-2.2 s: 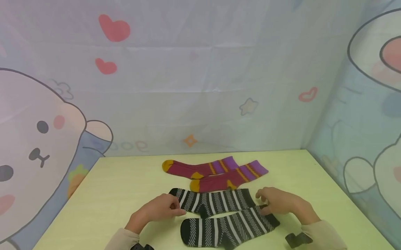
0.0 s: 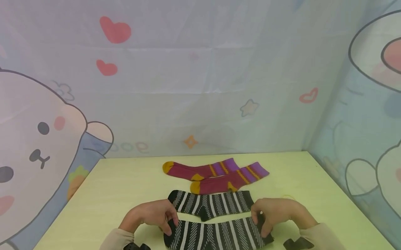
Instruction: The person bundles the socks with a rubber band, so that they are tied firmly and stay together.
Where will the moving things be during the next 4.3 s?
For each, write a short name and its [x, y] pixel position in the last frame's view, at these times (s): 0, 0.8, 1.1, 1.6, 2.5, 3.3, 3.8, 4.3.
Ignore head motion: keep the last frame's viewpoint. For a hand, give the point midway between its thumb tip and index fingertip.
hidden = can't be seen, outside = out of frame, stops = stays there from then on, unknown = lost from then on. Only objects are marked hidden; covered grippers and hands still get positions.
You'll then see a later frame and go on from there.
left hand: [174, 223] [173, 221] [171, 221] [169, 224] [174, 203] [169, 188] [173, 189] [174, 190]
right hand: [255, 223] [253, 227] [254, 227] [256, 226] [251, 204] [246, 189] stops

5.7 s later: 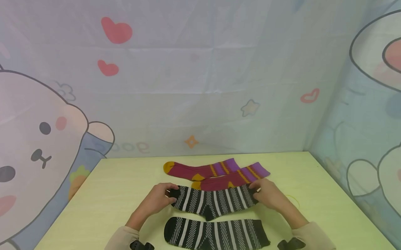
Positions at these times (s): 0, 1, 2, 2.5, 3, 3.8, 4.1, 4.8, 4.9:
black and white striped sock: [214, 202] [218, 225] [214, 229] [217, 226] [215, 235] stops
left hand: [178, 190] [175, 211] [172, 216] [173, 216] [171, 219] stops
right hand: [248, 188] [260, 205] [247, 209] [255, 204] [257, 221] [254, 221] [253, 218] [249, 214] [248, 212]

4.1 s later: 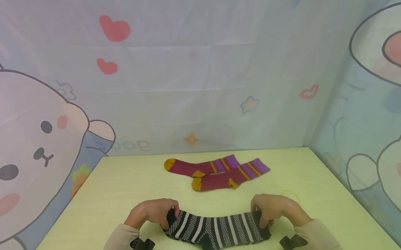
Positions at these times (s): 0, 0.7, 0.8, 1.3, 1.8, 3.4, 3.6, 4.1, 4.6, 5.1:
black and white striped sock: [215, 231] [214, 231] [214, 230] [217, 226] [218, 222] stops
left hand: [171, 216] [173, 216] [174, 216] [177, 212] [179, 209] [195, 174] [196, 176] [195, 173] [194, 173] [190, 173]
right hand: [253, 213] [249, 209] [248, 207] [252, 205] [254, 202] [256, 163] unknown

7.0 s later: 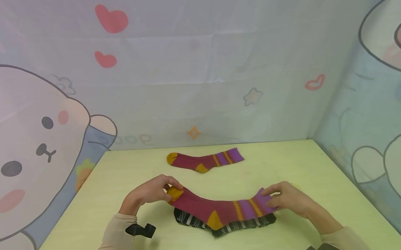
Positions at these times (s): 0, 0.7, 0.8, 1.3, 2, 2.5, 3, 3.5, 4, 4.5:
left hand: [178, 190] [178, 193] [178, 194] [178, 197] [179, 195] [178, 199] [177, 204] stops
right hand: [259, 195] [258, 199] [258, 200] [256, 202] stops

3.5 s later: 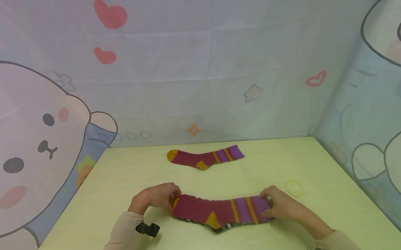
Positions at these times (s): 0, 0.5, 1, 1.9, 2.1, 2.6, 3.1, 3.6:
left hand: [177, 201] [178, 202] [177, 201] [176, 202] [174, 200] [179, 182] [179, 165] unknown
right hand: [255, 202] [257, 201] [256, 200] [257, 194] [256, 189] [248, 173] [242, 155] unknown

